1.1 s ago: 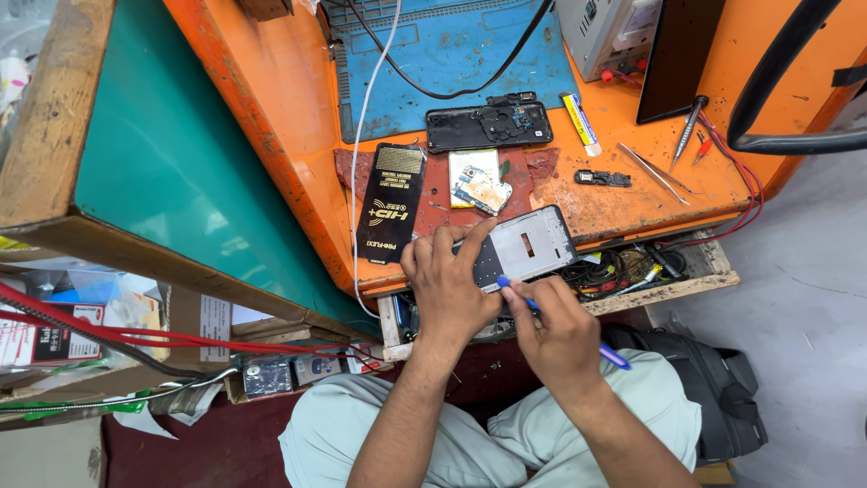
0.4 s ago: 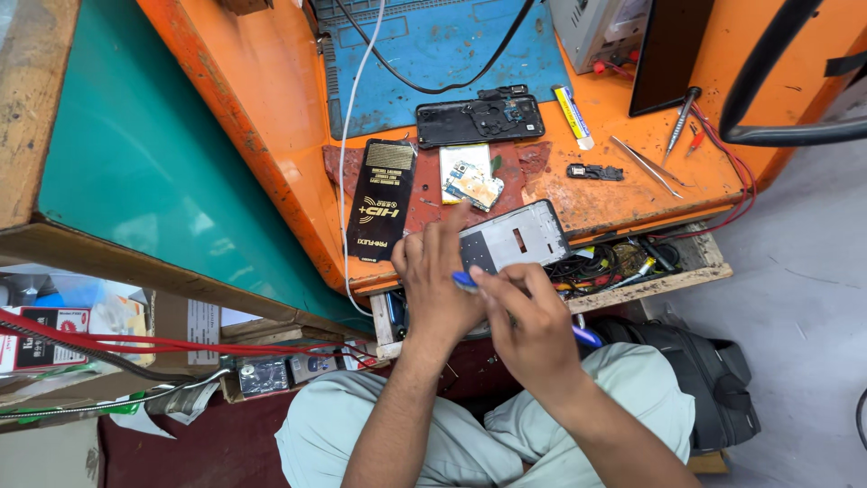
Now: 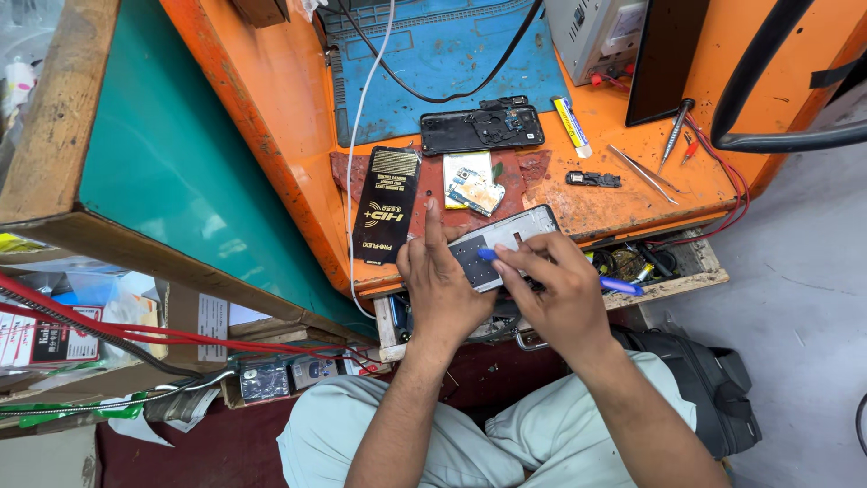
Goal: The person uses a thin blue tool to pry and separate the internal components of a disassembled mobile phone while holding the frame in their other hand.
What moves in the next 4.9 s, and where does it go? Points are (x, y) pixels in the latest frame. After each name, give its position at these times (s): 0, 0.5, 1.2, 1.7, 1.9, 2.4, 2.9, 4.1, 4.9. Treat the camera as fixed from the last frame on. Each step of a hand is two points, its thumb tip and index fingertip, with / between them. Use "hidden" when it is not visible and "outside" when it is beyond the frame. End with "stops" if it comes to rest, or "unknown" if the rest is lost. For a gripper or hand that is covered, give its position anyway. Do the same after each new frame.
thin blue pry tool: (561, 271) (624, 204) (635, 187) (549, 210) (606, 200) (532, 202) (559, 199) (605, 185) (547, 200)
silver phone frame with dark patch: (499, 248) (505, 253) (506, 256) (502, 264) (509, 257) (506, 266) (506, 259) (508, 255) (504, 261)
left hand: (495, 268)/(430, 204) (498, 276)/(442, 203) (486, 282)/(454, 213) (493, 280)/(460, 215) (492, 281)/(463, 216) (496, 280)/(464, 215) (486, 286)/(471, 219) (485, 286)/(470, 229) (484, 288)/(469, 227)
right hand: (498, 267)/(496, 244) (553, 220)/(563, 204) (571, 214)/(572, 195) (494, 254)/(499, 236) (546, 236)/(545, 222) (485, 254)/(485, 239) (500, 240)/(503, 224) (533, 224)/(537, 208) (485, 239)/(491, 223)

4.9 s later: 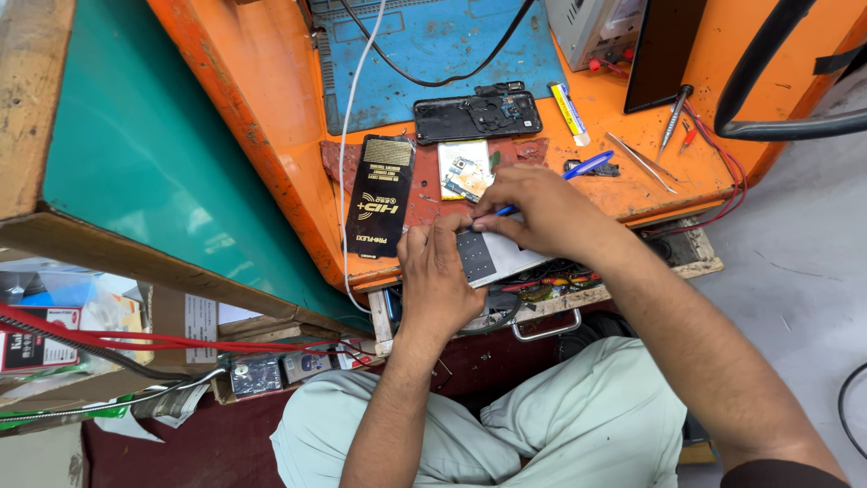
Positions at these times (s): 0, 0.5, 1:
thin blue pry tool: (545, 188) (565, 181) (543, 192)
left hand: (480, 278)/(465, 217) (480, 276)/(464, 216) (473, 298)/(425, 233)
right hand: (482, 229)/(487, 212) (503, 221)/(506, 202) (482, 227)/(479, 213)

